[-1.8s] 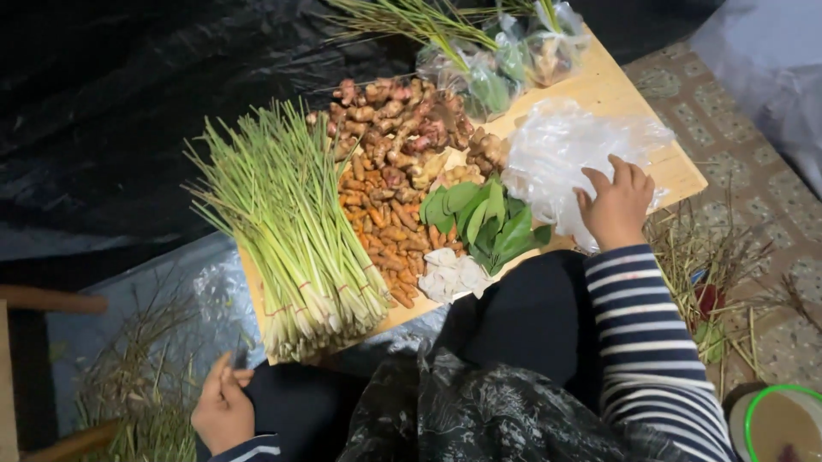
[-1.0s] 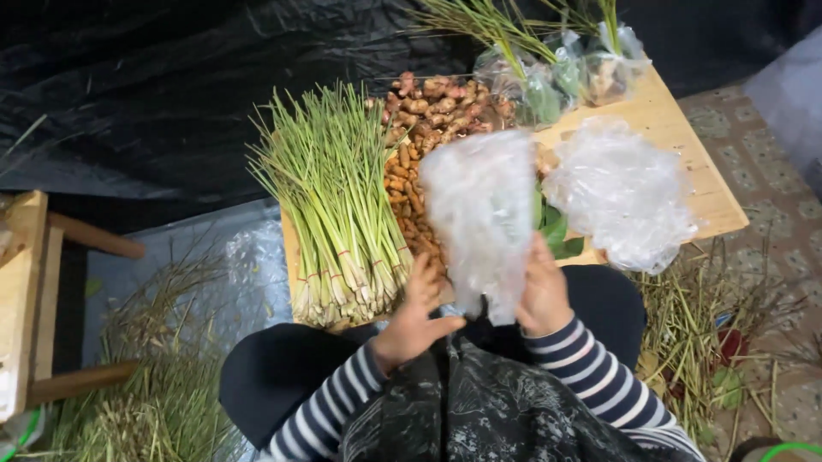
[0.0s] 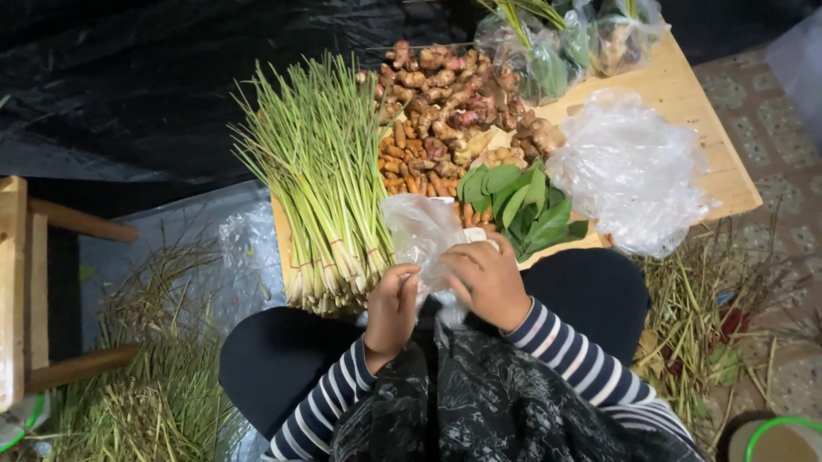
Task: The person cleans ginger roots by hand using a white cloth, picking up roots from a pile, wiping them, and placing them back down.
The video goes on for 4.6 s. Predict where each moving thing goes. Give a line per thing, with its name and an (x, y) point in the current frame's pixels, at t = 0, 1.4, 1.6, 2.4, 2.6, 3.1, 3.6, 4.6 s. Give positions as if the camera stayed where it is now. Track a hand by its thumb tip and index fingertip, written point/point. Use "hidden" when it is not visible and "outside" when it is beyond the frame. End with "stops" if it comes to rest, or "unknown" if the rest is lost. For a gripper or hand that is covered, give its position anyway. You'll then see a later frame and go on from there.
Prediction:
clear plastic bag: (424, 237) (422, 284) (419, 286) (448, 262) (443, 257) (456, 212) (448, 213) (446, 209)
left hand: (414, 281)/(418, 269) (383, 274)/(396, 277) (374, 264)/(383, 279) (418, 264)/(409, 257) (417, 247)/(407, 242) (429, 221)/(426, 196) (426, 226)/(419, 194) (429, 218)/(415, 191)
right hand: (445, 275)/(440, 257) (471, 290)/(461, 279) (470, 297)/(462, 292) (506, 238)/(496, 239) (489, 244)/(513, 212) (502, 201)/(497, 170) (484, 190)/(479, 181) (478, 201)/(471, 189)

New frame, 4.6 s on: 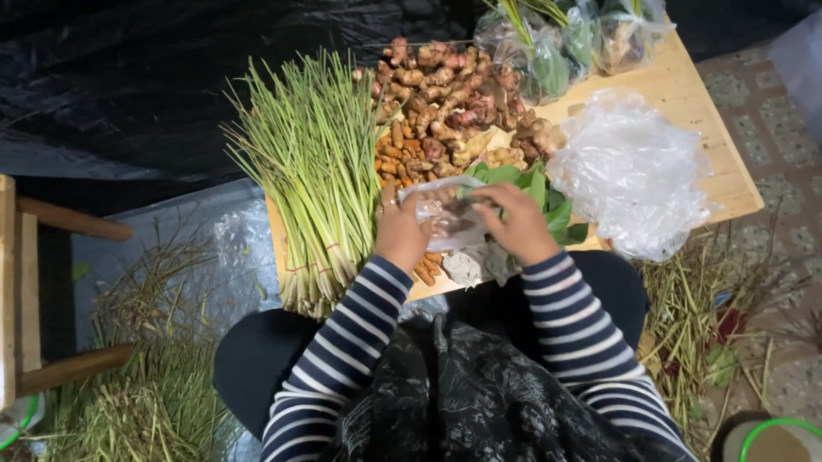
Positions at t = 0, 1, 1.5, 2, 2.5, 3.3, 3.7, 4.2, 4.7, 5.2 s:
white cloth: (473, 266) (466, 254) (492, 273) (470, 318) (474, 321) (444, 307) (458, 349) (462, 412) (397, 386) (332, 282)
large knobby ginger root: (545, 136) (545, 136) (545, 136) (545, 136) (550, 143) (508, 82) (426, 247) (395, 303) (377, 348) (365, 311)
left hand: (429, 220)/(416, 193) (385, 262)/(398, 256) (460, 302)/(452, 266) (468, 285)/(459, 276) (549, 138)/(538, 127) (476, 101)/(461, 89) (362, 219)/(419, 241) (389, 283)/(396, 270) (389, 342)/(383, 307) (376, 304)/(365, 284)
right hand: (479, 205)/(472, 192) (482, 265)/(485, 255) (528, 261)/(515, 255) (469, 318)/(459, 304) (453, 315)/(442, 311) (457, 318)/(442, 312) (460, 342)/(447, 320) (494, 328)/(495, 296) (439, 259)/(428, 273) (402, 256)/(408, 265)

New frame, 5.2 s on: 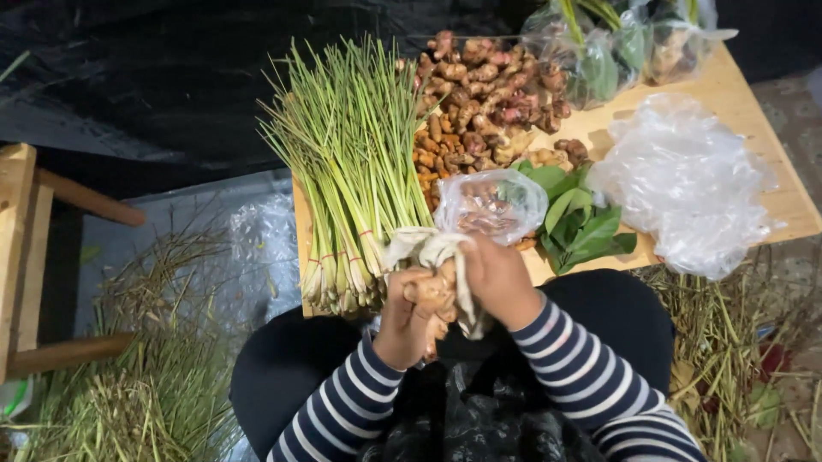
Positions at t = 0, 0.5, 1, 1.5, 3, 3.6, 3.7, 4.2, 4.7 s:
white cloth: (434, 254) (420, 268) (407, 258) (448, 278) (506, 255) (461, 271) (463, 275) (438, 272) (433, 276)
large knobby ginger root: (435, 298) (441, 286) (421, 301) (424, 273) (425, 267) (424, 268) (426, 271) (405, 259) (408, 241)
left hand: (433, 295)/(421, 275) (453, 290)/(447, 256) (401, 282)/(426, 289) (385, 261)/(420, 269) (410, 275)/(425, 270) (416, 291)/(429, 267) (422, 290)/(433, 264) (405, 274)/(404, 258) (412, 249)/(423, 247)
right hand: (463, 247)/(465, 259) (471, 254)/(468, 250) (440, 269)/(430, 266) (446, 276)/(427, 272) (459, 277)/(465, 252) (461, 281)/(457, 255) (463, 279)/(456, 257) (434, 294)/(424, 258) (442, 286)/(428, 263)

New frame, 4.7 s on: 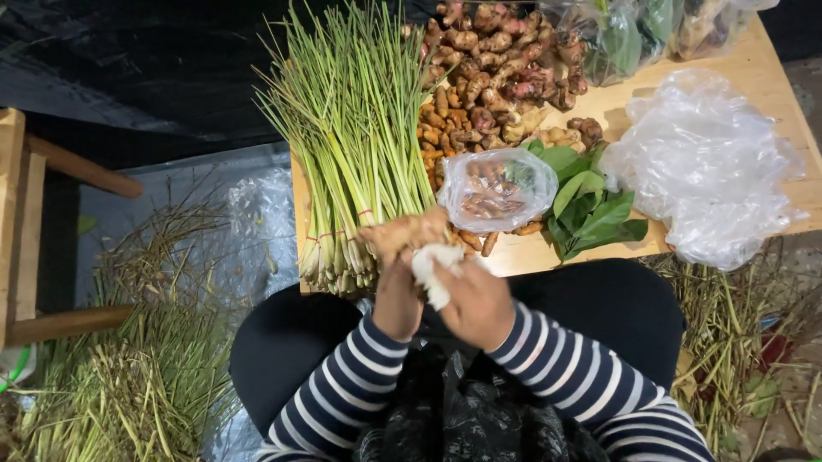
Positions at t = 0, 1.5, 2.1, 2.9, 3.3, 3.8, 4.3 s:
white cloth: (435, 271) (422, 252) (438, 250) (469, 329) (443, 317) (456, 254) (456, 256)
large knobby ginger root: (408, 236) (383, 208) (397, 225) (422, 249) (412, 242) (424, 241) (423, 240)
left hand: (413, 242)/(425, 241) (396, 217)/(396, 194) (412, 220)/(425, 213) (452, 263)/(402, 214) (421, 239)/(436, 258) (433, 246)/(431, 199) (396, 217)/(423, 186)
right hand: (444, 282)/(430, 257) (425, 279)/(418, 250) (437, 265)/(440, 236) (447, 248)/(453, 232) (450, 260)/(426, 257) (461, 257)/(465, 269) (465, 245)/(454, 240)

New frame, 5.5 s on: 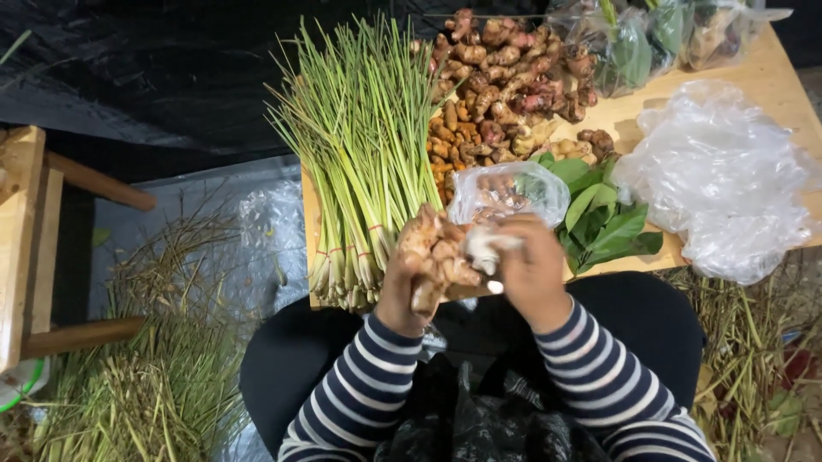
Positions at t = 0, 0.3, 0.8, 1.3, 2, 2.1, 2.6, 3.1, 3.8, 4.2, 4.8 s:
white cloth: (487, 249) (463, 292) (454, 312) (451, 320) (526, 232) (514, 231) (482, 234) (467, 260) (464, 266) (471, 289) (481, 277)
large knobby ginger root: (434, 254) (449, 247) (467, 256) (474, 263) (487, 278) (478, 276) (451, 278) (445, 269) (442, 261) (460, 263) (452, 262)
left hand: (415, 256)/(435, 226) (439, 254)/(457, 227) (449, 253)/(471, 244) (470, 267)/(472, 243) (504, 294)/(496, 241) (495, 274)/(486, 239) (429, 244)/(447, 233) (426, 248)/(448, 234) (417, 265)/(434, 244) (448, 280)/(453, 250) (433, 256)/(446, 245)
right hand: (504, 247)/(491, 248) (468, 283)/(453, 279) (457, 305)/(446, 302) (465, 314)/(456, 303) (538, 224)/(537, 233) (532, 224)/(532, 232) (492, 235)/(477, 230) (479, 267)/(465, 252) (471, 268)/(456, 265) (467, 288)/(459, 289) (487, 284)/(475, 275)

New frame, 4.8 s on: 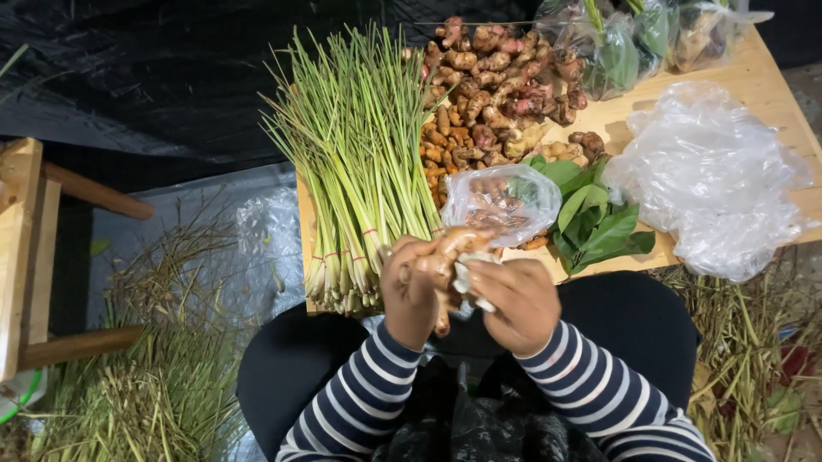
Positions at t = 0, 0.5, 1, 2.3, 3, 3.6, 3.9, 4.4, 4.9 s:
white cloth: (471, 277) (482, 259) (442, 269) (491, 244) (493, 260) (493, 254) (482, 258) (442, 267) (468, 289)
large knobby ginger root: (443, 263) (415, 260) (435, 256) (441, 277) (441, 279) (444, 271) (449, 265) (438, 294) (427, 257)
left hand: (424, 257)/(438, 246) (372, 229)/(431, 223) (394, 235)/(421, 240) (408, 259)/(423, 263) (401, 259)/(424, 258) (418, 265)/(428, 255) (442, 276)/(433, 264) (421, 254)/(426, 265) (382, 236)/(416, 240)
right hand: (477, 284)/(465, 275) (495, 258)/(492, 252) (450, 282)/(439, 261) (494, 260)/(484, 253) (496, 257)/(486, 253) (482, 256)/(483, 248) (480, 262)/(484, 247) (457, 294)/(442, 256) (485, 306)/(467, 289)

